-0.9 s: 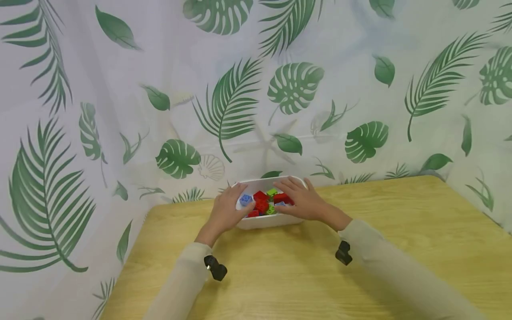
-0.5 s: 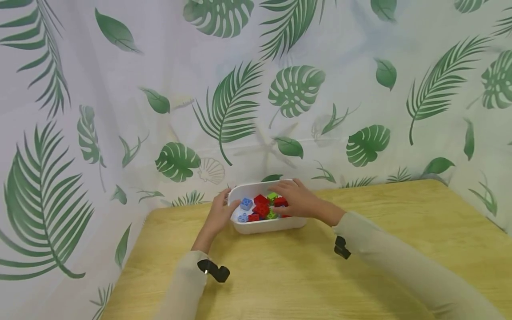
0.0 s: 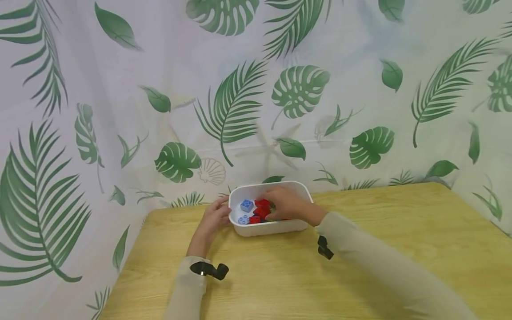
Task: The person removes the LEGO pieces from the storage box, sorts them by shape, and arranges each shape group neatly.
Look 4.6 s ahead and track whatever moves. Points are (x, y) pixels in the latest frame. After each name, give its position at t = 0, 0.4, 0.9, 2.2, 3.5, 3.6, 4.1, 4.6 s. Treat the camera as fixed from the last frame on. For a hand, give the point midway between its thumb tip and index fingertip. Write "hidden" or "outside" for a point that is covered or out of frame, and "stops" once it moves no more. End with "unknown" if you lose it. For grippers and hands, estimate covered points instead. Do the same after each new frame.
red LEGO brick: (263, 212) (263, 212) (264, 210) (266, 200) (265, 251) (263, 251) (254, 252) (250, 250)
right hand: (269, 207) (267, 209) (267, 208) (270, 202) (275, 249) (274, 249) (263, 248) (260, 246)

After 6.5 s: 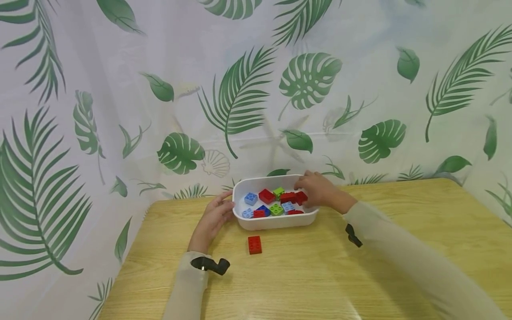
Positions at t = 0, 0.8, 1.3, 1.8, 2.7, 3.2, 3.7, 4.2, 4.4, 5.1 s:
red LEGO brick: (301, 197) (300, 198) (300, 198) (300, 200) (298, 188) (295, 184) (286, 199) (271, 225) (268, 232) (269, 242)
right hand: (303, 195) (303, 196) (303, 198) (303, 200) (298, 189) (298, 185) (290, 197) (276, 222) (273, 228) (271, 236)

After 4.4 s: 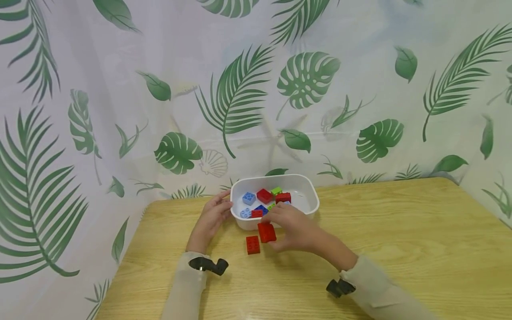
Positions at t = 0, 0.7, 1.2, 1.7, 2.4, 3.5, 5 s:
red LEGO brick: (266, 232) (267, 242) stops
right hand: (271, 228) (269, 235) (271, 237) (271, 238) (269, 239) (292, 190) (291, 199)

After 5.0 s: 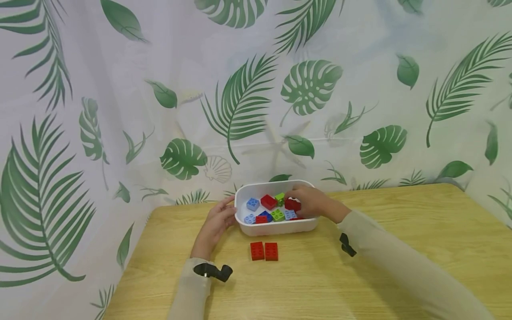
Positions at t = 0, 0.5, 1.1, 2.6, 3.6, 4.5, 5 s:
red LEGO brick: (292, 204) (295, 206) (296, 208) (304, 223) (294, 249) (287, 252) (286, 251)
right hand: (295, 204) (298, 204) (297, 205) (304, 219) (292, 244) stops

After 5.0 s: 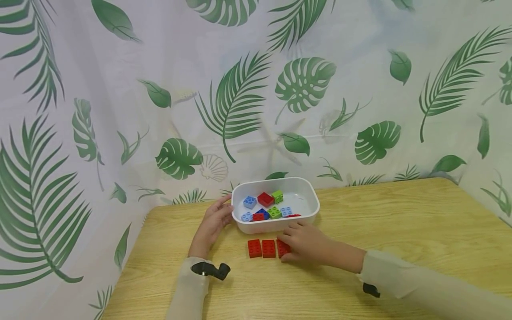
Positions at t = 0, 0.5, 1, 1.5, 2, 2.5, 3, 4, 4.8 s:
right hand: (285, 242) (285, 241) (284, 242) (281, 236) (276, 210) (270, 199) (267, 199) (267, 199) (273, 200)

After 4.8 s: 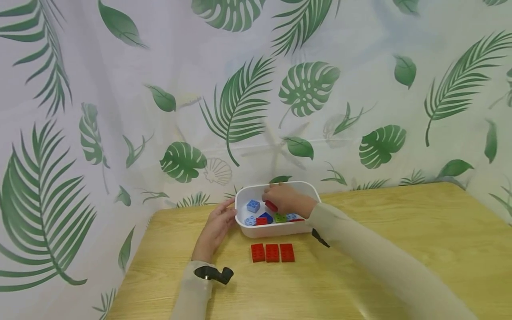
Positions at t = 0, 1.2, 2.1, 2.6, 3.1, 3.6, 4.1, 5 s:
red LEGO brick: (271, 206) (289, 217) (304, 248) stops
right hand: (276, 204) (297, 215) (311, 241) (311, 244) (313, 244) (310, 242) stops

